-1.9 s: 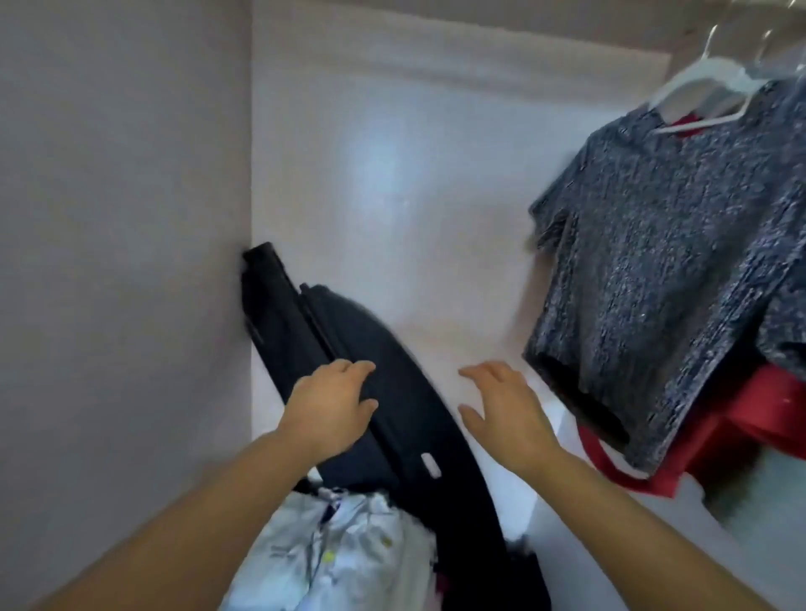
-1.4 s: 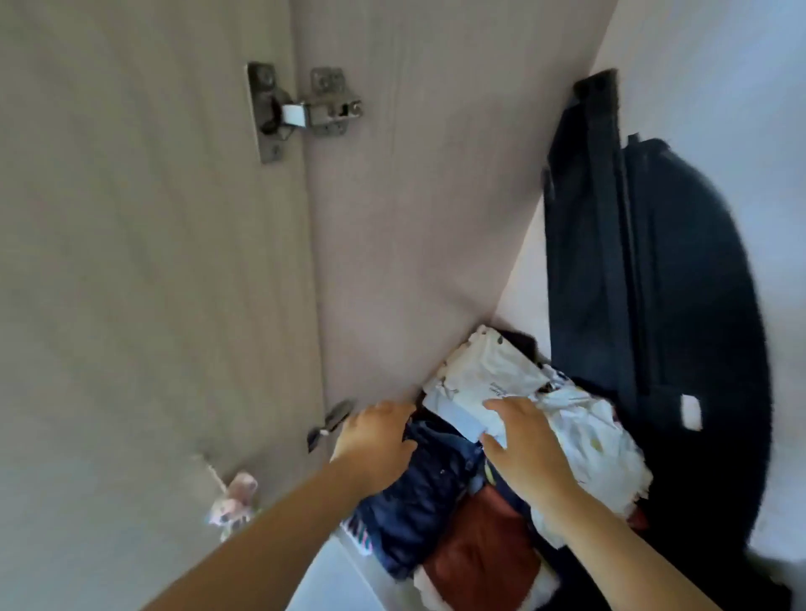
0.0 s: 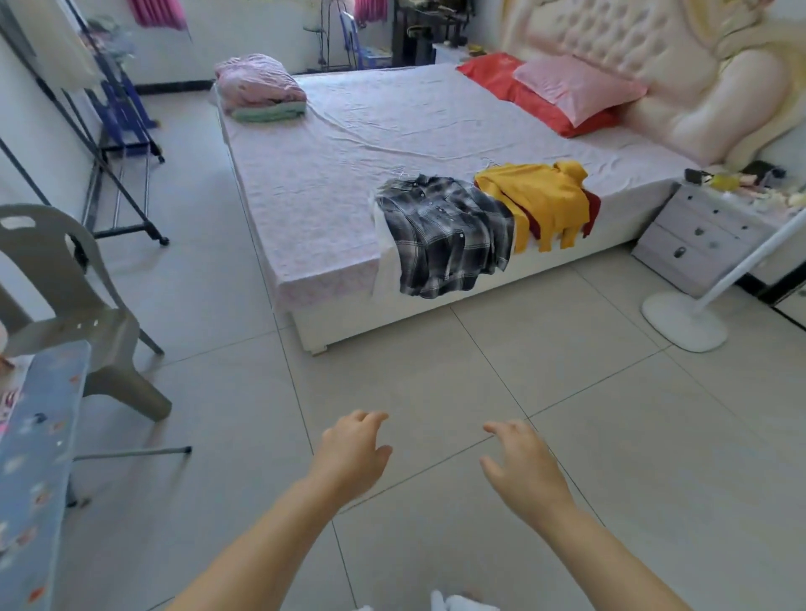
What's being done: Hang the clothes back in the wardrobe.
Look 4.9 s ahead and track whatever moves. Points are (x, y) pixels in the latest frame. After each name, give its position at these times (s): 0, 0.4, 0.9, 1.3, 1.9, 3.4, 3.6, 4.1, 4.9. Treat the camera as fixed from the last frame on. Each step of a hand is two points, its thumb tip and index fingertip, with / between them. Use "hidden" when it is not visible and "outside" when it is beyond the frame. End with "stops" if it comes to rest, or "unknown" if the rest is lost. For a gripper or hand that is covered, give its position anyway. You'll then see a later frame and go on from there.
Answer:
black and white plaid shirt on hanger: (446, 231) (446, 231) (446, 231) (446, 231) (446, 231) (447, 178) (459, 179) (525, 213) (611, 523)
left hand: (391, 436)/(387, 402) (414, 295)/(407, 278) (417, 200)/(413, 192) (405, 149)/(401, 144) (396, 145)/(389, 145) (419, 120)/(417, 115) (434, 113)/(435, 108) (529, 93)/(538, 84) (737, 242)/(768, 235)
right hand: (482, 450)/(482, 415) (477, 298)/(474, 283) (465, 209)/(463, 201) (442, 158)/(441, 154) (419, 151)/(417, 153) (446, 112)/(444, 101) (466, 103)/(466, 93) (562, 115)/(573, 100) (755, 318)/outside

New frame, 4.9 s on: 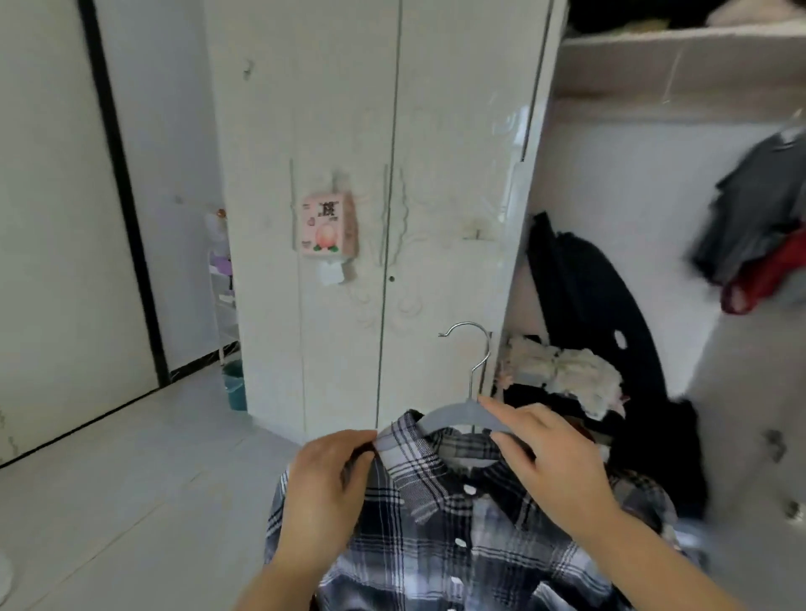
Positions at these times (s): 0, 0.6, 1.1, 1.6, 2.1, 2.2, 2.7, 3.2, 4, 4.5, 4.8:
black and white plaid shirt on hanger: (460, 554) (668, 477) (712, 373) (704, 292) (709, 229) (715, 216) (728, 190) (727, 201) (713, 254) hidden hidden
left hand: (367, 457)/(377, 437) (602, 359)/(611, 341) (661, 295)/(669, 276) (666, 241)/(674, 226) (681, 190)/(690, 173) (687, 178)/(694, 161) (694, 165)/(698, 146) (684, 177)/(687, 158) (596, 306)/(591, 295) (542, 386)/(526, 378) (542, 455)/(516, 452)
right hand: (491, 441)/(479, 397) (726, 372)/(720, 337) (758, 285)/(750, 262) (733, 220)/(727, 204) (743, 163)/(739, 157) (758, 153)/(749, 147) (782, 121)/(776, 115) (757, 142)/(760, 129) (626, 312)/(626, 302) (557, 373)/(545, 365) (545, 426)/(525, 422)

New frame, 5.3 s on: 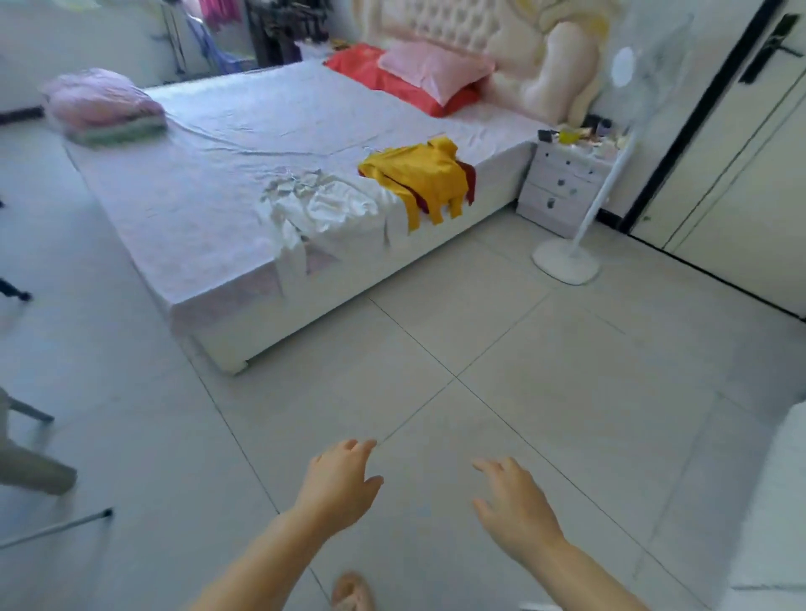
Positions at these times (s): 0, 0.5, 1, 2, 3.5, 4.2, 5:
plain white collared shirt on hanger: (330, 214) (330, 214) (330, 214) (330, 214) (302, 165) (329, 131) (423, 255)
left hand: (383, 465)/(376, 426) (302, 313)/(295, 295) (288, 203)/(276, 196) (258, 134)/(250, 134) (266, 134)/(255, 129) (305, 109)/(308, 91) (451, 151)/(467, 142)
right hand: (472, 486)/(467, 450) (370, 305)/(369, 287) (337, 194)/(334, 185) (293, 136)/(291, 135) (298, 138)/(295, 130) (332, 90)/(329, 75) (445, 188)/(464, 152)

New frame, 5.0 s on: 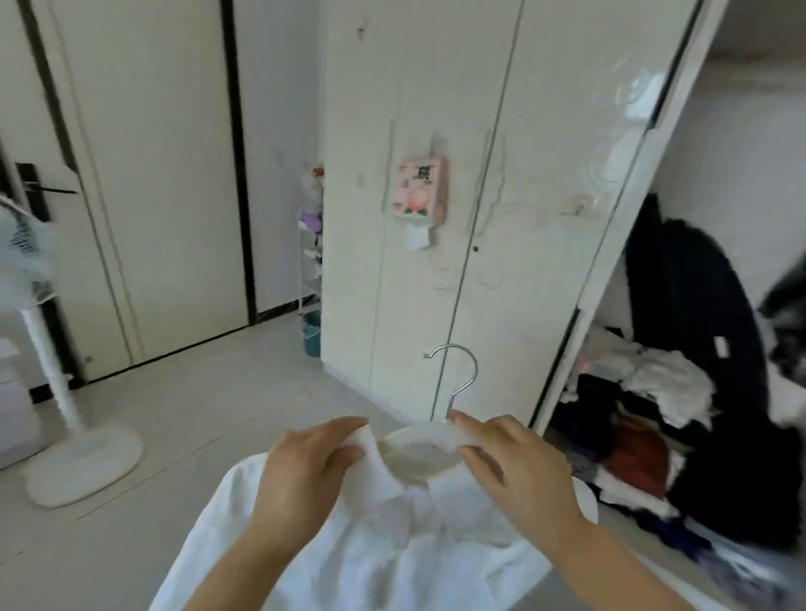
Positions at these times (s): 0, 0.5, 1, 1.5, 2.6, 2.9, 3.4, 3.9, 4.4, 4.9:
plain white collared shirt on hanger: (403, 554) (694, 522) outside outside outside outside outside outside outside hidden
left hand: (349, 456)/(361, 427) (658, 401)/(667, 367) (798, 358)/outside outside outside outside outside (754, 238)/(753, 222) (643, 341)/(632, 332) (628, 448)/(601, 443)
right hand: (459, 458)/(451, 419) (779, 435)/(780, 397) outside outside outside outside outside (788, 251)/(791, 238) (671, 339)/(664, 329) (630, 419)/(608, 413)

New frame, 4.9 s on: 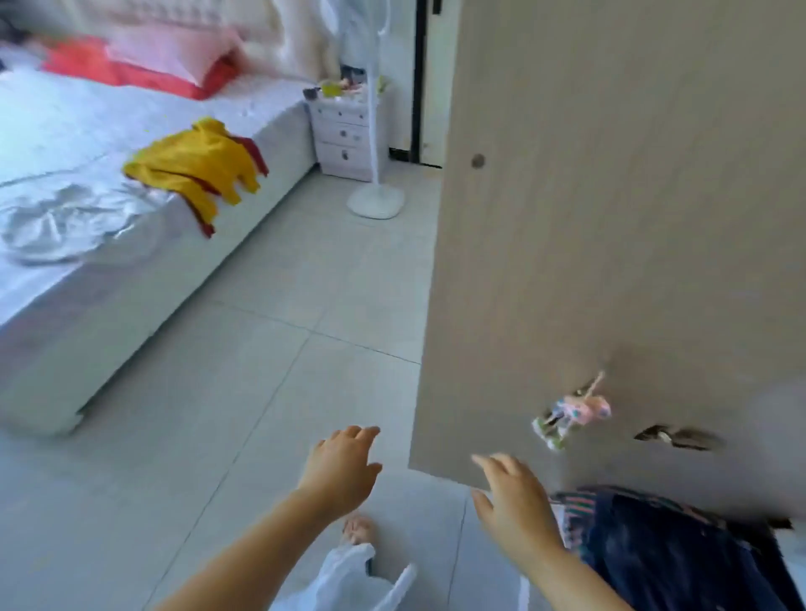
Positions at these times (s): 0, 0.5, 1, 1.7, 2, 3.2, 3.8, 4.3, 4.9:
white shirt with black lettering on hanger: (76, 220) (76, 220) (76, 220) (76, 220) (76, 220) (96, 244) (84, 233) (25, 170) (57, 133)
left hand: (381, 454)/(378, 414) (149, 396)/(139, 374) (48, 313)/(34, 301) outside outside outside outside outside outside
right hand: (469, 482)/(466, 443) (234, 362)/(228, 339) (123, 277)/(115, 262) (64, 178)/(60, 171) (41, 160)/(38, 157) (36, 189)/(29, 195) (21, 181)/(24, 182) outside (16, 52)/(6, 36)

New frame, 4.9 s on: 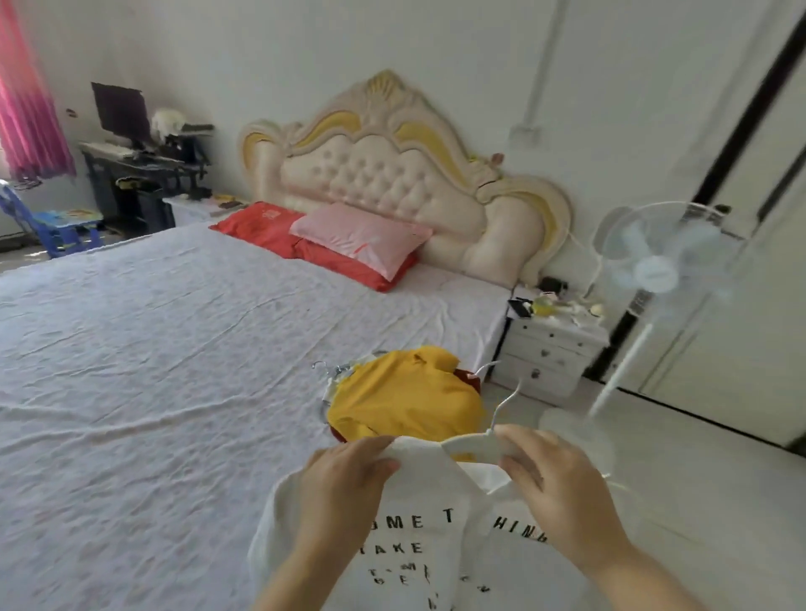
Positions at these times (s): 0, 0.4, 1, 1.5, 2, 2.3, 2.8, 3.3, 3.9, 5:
white shirt with black lettering on hanger: (435, 554) outside hidden hidden hidden hidden hidden hidden hidden hidden
left hand: (389, 451)/(392, 429) outside unknown
right hand: (499, 469)/(492, 438) outside unknown

